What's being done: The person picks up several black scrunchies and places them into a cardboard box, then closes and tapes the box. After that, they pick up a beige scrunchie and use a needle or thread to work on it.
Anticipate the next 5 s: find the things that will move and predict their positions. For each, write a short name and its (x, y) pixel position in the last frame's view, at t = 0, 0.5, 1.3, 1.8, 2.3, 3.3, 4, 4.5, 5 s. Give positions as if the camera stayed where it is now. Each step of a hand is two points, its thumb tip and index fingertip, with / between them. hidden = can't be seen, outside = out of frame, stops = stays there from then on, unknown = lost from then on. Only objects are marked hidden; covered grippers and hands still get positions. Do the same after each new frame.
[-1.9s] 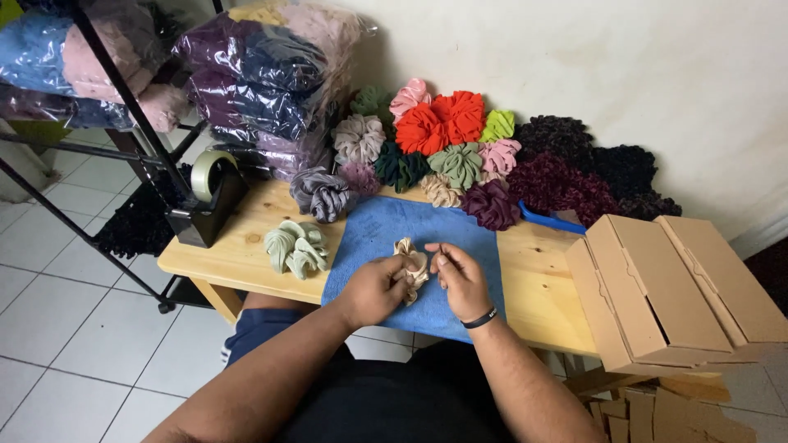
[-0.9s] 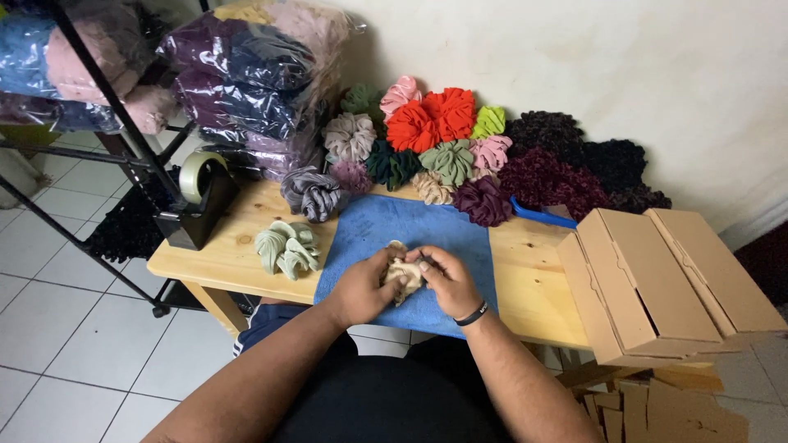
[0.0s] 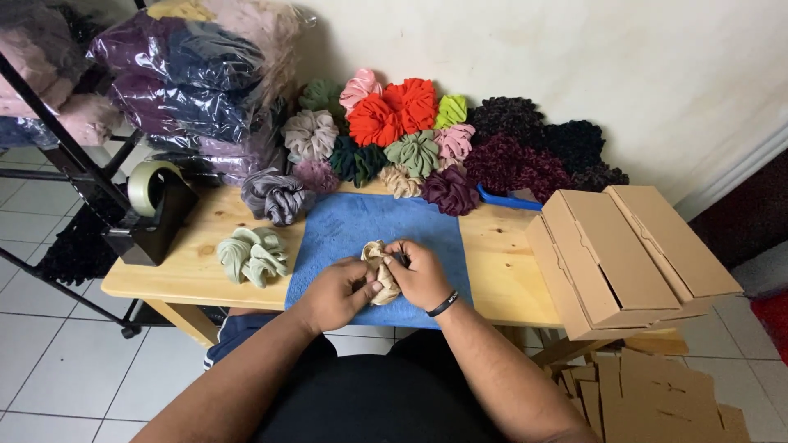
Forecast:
left hand: (381, 284)/(374, 283) (376, 271)/(379, 250) (372, 273)/(362, 238) (377, 270)/(369, 267) (373, 271)/(373, 267) (374, 277)/(367, 268) (376, 274)/(378, 267) (372, 276)/(373, 269) (378, 274)/(370, 273)
right hand: (388, 257)/(386, 250) (384, 264)/(379, 262) (385, 267)/(379, 259) (386, 257)/(374, 241) (395, 249)/(383, 232) (390, 249)/(384, 242) (402, 253)/(389, 243) (397, 256)/(388, 246) (391, 259)/(383, 248)

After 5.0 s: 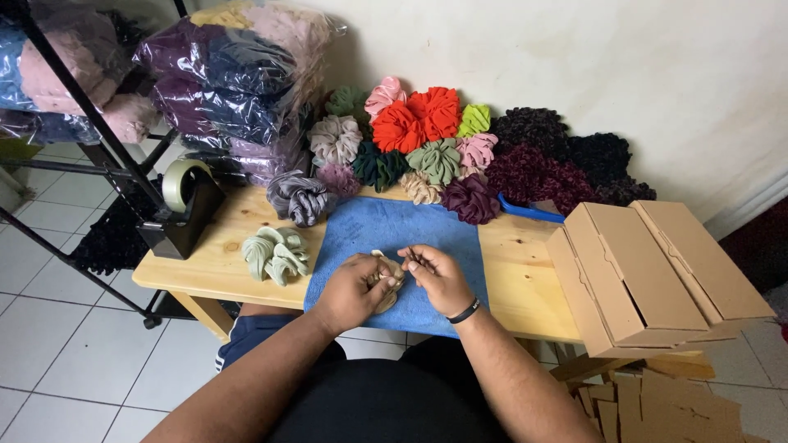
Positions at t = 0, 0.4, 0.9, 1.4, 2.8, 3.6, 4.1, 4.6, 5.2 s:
left hand: (395, 278)/(388, 276) (395, 278)/(386, 277) (397, 280)/(391, 281) (393, 278)/(392, 278) (392, 278)/(392, 272) (388, 279)/(390, 259) (390, 280)/(390, 262) (391, 276)/(391, 261) (391, 276)/(388, 271)
right hand: (409, 264)/(401, 253) (408, 265)/(400, 253) (400, 269)/(396, 251) (398, 268)/(394, 253) (396, 271)/(393, 257) stops

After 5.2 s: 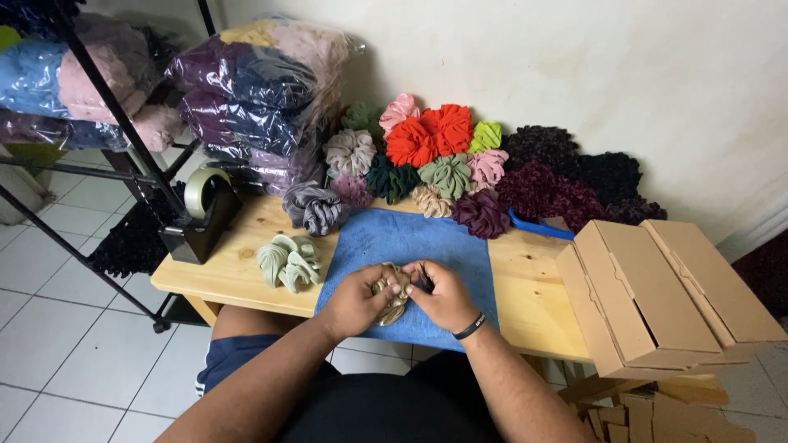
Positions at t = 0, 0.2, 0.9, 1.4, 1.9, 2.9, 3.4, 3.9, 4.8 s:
small black thread snips: (422, 281) (422, 281) (423, 284) (427, 281) (437, 272) hidden hidden (438, 268) (432, 268)
left hand: (402, 287)/(400, 282) (400, 291)/(396, 279) (402, 290)/(402, 270) (406, 295)/(407, 266) (398, 290)/(403, 267) (402, 293)/(403, 269) (399, 290)/(397, 273) stops
right hand: (407, 287)/(405, 268) (406, 288)/(406, 261) (405, 287)/(405, 276) (408, 285)/(409, 283) (420, 270)/(416, 264) unknown

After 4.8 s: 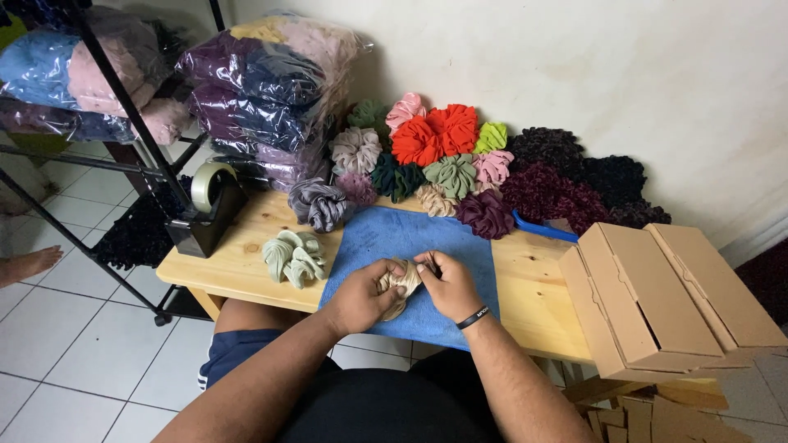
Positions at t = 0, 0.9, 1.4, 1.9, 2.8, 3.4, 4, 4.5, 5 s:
beige satin scrunchie: (400, 285) (401, 285) (400, 286) (399, 283) (406, 286) (400, 283) (397, 266) stops
left hand: (403, 289)/(403, 273) (402, 289)/(403, 272) (401, 289)/(402, 273) (400, 286)/(399, 281) (405, 295)/(417, 256) (395, 281)/(408, 259) (399, 270)/(395, 240) (401, 269)/(405, 252) (397, 269)/(412, 247)
right hand: (421, 265)/(415, 258) (420, 267)/(415, 260) (420, 265)/(415, 260) (413, 273)/(413, 263) (420, 265)/(420, 276) (413, 271)/(415, 255) (437, 265)/(432, 241) (420, 266)/(413, 251) (430, 263)/(421, 253)

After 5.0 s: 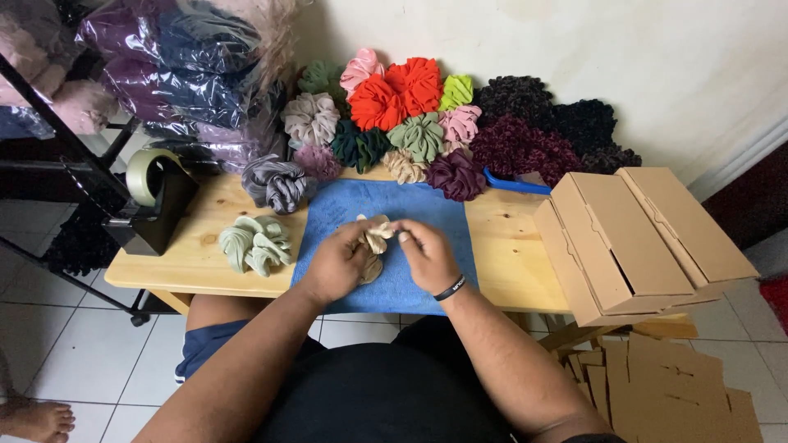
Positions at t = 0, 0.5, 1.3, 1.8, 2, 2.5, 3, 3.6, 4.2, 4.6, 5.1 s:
left hand: (367, 243)/(380, 218) (379, 252)/(367, 255) (372, 247)/(381, 216) (379, 256)/(379, 253) (384, 261)/(378, 220) (384, 256)/(389, 233) (374, 253)/(376, 261) (385, 253)/(389, 242) (377, 252)/(383, 246) (380, 257)/(384, 256) (380, 256)/(383, 257)
right hand: (401, 233)/(391, 224) (388, 242)/(379, 236) (387, 252)/(385, 237) (389, 246)/(387, 230) (394, 243)/(393, 239) (387, 249)/(383, 252) (391, 243)/(386, 216) (395, 246)/(391, 243) (405, 234)/(394, 226) (406, 232)/(393, 226) (404, 225)/(395, 217)

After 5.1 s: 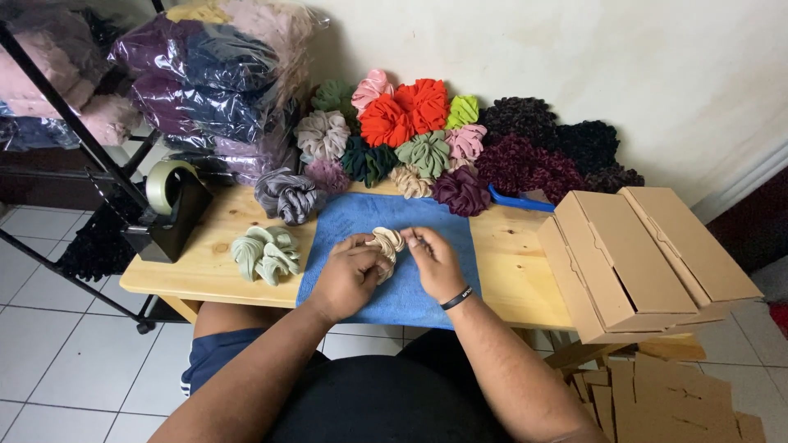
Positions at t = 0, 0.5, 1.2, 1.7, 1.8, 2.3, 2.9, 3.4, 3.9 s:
left hand: (386, 267)/(390, 269) (391, 275)/(396, 243) (393, 279)/(386, 226) (391, 273)/(392, 269) (394, 276)/(396, 262) (384, 266)/(382, 268) (379, 265)/(373, 225) (388, 272)/(384, 269) (387, 273)/(387, 277)
right hand: (410, 238)/(402, 230) (409, 251)/(397, 238) (403, 254)/(400, 252) (402, 251)/(406, 236) (398, 252)/(402, 242) (422, 239)/(408, 238) (414, 244)/(403, 239) (399, 256)/(396, 253) (410, 244)/(394, 243)

